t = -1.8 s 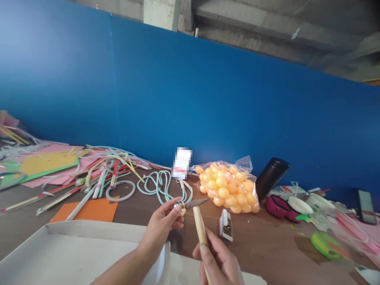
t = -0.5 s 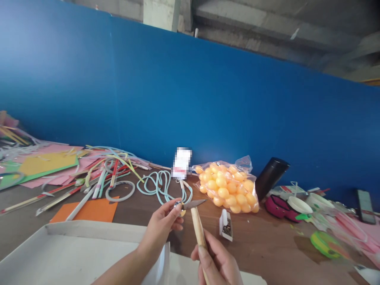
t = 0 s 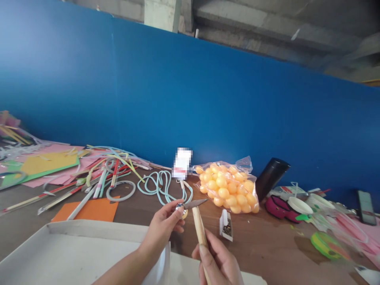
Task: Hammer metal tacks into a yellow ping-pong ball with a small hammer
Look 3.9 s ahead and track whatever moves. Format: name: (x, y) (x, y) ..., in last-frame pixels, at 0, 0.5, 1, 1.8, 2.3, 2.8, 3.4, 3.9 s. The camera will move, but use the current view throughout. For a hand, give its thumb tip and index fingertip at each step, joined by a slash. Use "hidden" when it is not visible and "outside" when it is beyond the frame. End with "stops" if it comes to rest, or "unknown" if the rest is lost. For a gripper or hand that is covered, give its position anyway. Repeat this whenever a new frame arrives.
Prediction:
small wooden-handled hammer: (200, 230) (200, 229) (203, 228) (200, 232) (199, 233) (192, 237) (189, 240) (186, 245)
right hand: (202, 242)/(198, 227) (202, 242)/(198, 228) (203, 238)/(199, 228) (200, 237)/(195, 233) (197, 239)/(194, 234) (191, 246)/(189, 237) (189, 250)/(186, 240) (185, 256)/(184, 241)

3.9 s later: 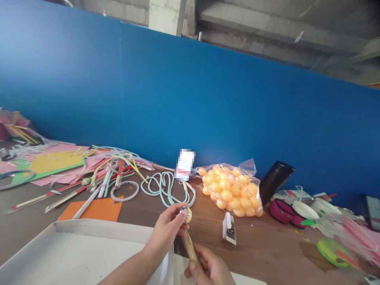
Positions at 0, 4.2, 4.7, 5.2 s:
small wooden-handled hammer: (189, 247) hidden hidden (210, 231)

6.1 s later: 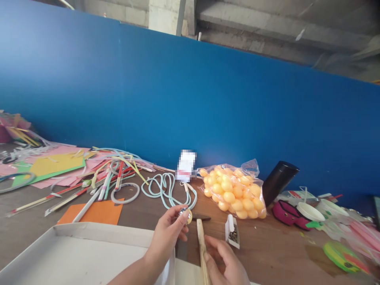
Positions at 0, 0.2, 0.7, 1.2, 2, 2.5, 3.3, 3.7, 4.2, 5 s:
yellow ping-pong ball studded with tacks: (186, 215) (187, 218) (189, 220) (189, 221) (190, 221) (190, 221) (193, 220) (197, 224) (197, 224) (199, 228)
small wooden-handled hammer: (202, 242) (201, 251) stops
left hand: (187, 210)/(188, 208) (190, 213)/(189, 210) (192, 216)/(191, 212) (192, 217)/(191, 212) (194, 219)/(193, 213) (194, 220)/(193, 213) (191, 217)/(195, 207) (194, 220)/(199, 212) (194, 220)/(199, 213) (197, 224)/(202, 218)
right hand: (208, 251)/(204, 237) (222, 241)/(218, 233) (240, 229)/(236, 226) (236, 229)/(230, 228) (235, 227)/(231, 227) (236, 225)/(232, 227) (214, 229)/(209, 227) (211, 232)/(206, 229) (209, 234)/(206, 229) (207, 235)/(206, 235)

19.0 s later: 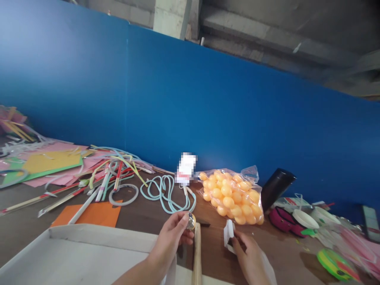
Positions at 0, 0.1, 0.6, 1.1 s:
small white box of tacks: (230, 237) (229, 237) (233, 250) (233, 251)
right hand: (234, 236)/(230, 231) (234, 235)/(230, 231) (237, 247)/(234, 249) (237, 248)/(233, 246)

